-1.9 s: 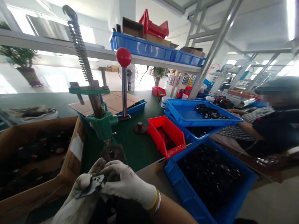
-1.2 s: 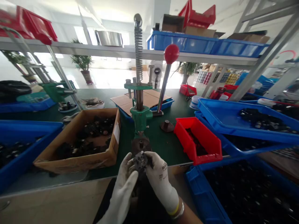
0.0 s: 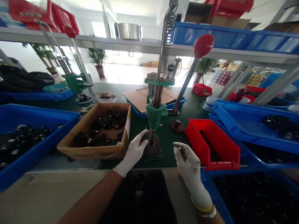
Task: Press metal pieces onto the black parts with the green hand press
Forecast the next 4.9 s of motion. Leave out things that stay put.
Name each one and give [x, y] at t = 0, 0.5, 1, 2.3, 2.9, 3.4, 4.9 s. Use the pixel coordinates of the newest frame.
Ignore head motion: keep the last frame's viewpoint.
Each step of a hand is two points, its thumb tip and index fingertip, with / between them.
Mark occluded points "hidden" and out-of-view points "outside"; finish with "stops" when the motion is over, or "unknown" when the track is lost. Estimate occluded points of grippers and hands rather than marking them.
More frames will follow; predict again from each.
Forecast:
press lever with red ball knob: [190, 75] [190, 75] [190, 75] hidden [180, 149] hidden [191, 75]
black part with metal shaft: [147, 137] [148, 136] [148, 136] [148, 138] [148, 140] [148, 138] [122, 195]
left hand: [148, 140]/[147, 130] [148, 140]/[147, 130] [147, 139]/[147, 130] [147, 141]/[148, 131] [147, 141]/[148, 132] [148, 140]/[148, 131] [114, 202]/[120, 189]
right hand: [176, 149]/[174, 145] [154, 141]/[151, 137] [157, 142]/[153, 138] unknown

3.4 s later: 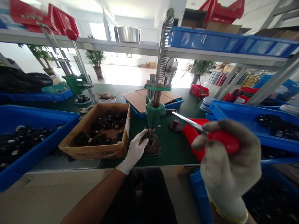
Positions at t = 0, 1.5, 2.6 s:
black part with metal shaft: [147, 137] [123, 192] hidden
left hand: [147, 139]/[147, 130] [115, 198]/[121, 185] [106, 208]/[105, 188]

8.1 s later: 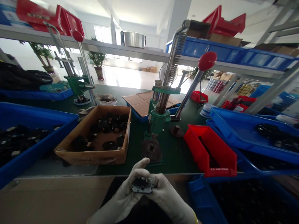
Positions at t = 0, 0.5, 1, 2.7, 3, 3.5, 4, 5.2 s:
press lever with red ball knob: [193, 86] [193, 86] [193, 86] [201, 149] [191, 155] [181, 154] [201, 145] [192, 87]
black part with metal shaft: [143, 184] [146, 166] [145, 141] [148, 143] [148, 144] [147, 145] [148, 143] [137, 195]
left hand: [142, 191]/[147, 173] [150, 171]/[144, 156] [148, 143]/[146, 137] [148, 144]/[148, 139] stops
right hand: [138, 192]/[136, 192] [152, 163]/[149, 160] [167, 160]/[162, 157] [214, 164]/[206, 175] [192, 175]/[194, 194] [187, 178]/[185, 190] [209, 167]/[210, 163] [138, 197]/[140, 197]

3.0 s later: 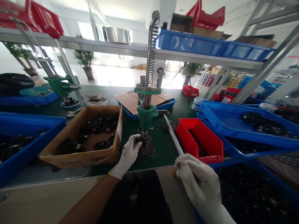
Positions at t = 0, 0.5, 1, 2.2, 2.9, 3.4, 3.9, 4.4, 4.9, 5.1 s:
press lever with red ball knob: [178, 146] [169, 146] [183, 134] [174, 81] stops
black part with metal shaft: [140, 141] [139, 142] [139, 140] [129, 189] hidden hidden hidden hidden hidden hidden
black part with metal shaft: hidden hidden hidden hidden hidden hidden hidden hidden [84, 118] [74, 116]
right hand: [178, 163]/[179, 180] [175, 167]/[172, 178] [188, 154]/[188, 150] [130, 192]/[133, 191] [172, 157]/[170, 151] [194, 151]/[192, 149] [193, 142]/[191, 141] [197, 142]/[194, 141] [199, 136]/[197, 135] [200, 135]/[198, 135]

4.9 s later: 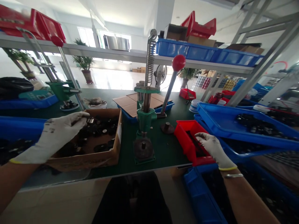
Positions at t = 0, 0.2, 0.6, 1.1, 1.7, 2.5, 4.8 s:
press lever with red ball knob: [171, 86] [171, 86] [171, 86] [171, 86] [171, 86] [171, 86] [184, 134]
black part with metal shaft: [85, 121] [76, 119] [113, 169] [135, 174] [132, 171] [138, 167] [140, 141]
small dark metal piece: hidden hidden [169, 139] [142, 145] [142, 145] [142, 145] hidden
left hand: [85, 120]/[88, 116] [74, 123]/[75, 116] [107, 169]/[106, 162] [133, 176]/[134, 169] [128, 165]/[129, 161] [134, 155]/[133, 155] [139, 143]/[139, 135]
right hand: [196, 138]/[194, 137] [197, 136]/[195, 136] [170, 138]/[169, 137] [145, 142]/[143, 142] [148, 145]/[143, 143] [142, 171]/[134, 168] [192, 142]/[186, 155]

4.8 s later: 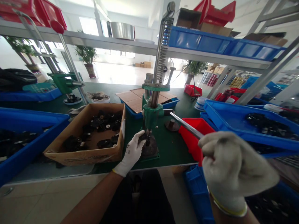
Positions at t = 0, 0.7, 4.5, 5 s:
press lever with red ball knob: [196, 133] [180, 145] [179, 82] [179, 82]
right hand: [211, 144]/[202, 158] [178, 167]/[177, 178] [197, 146]/[193, 143] [198, 141]/[196, 141]

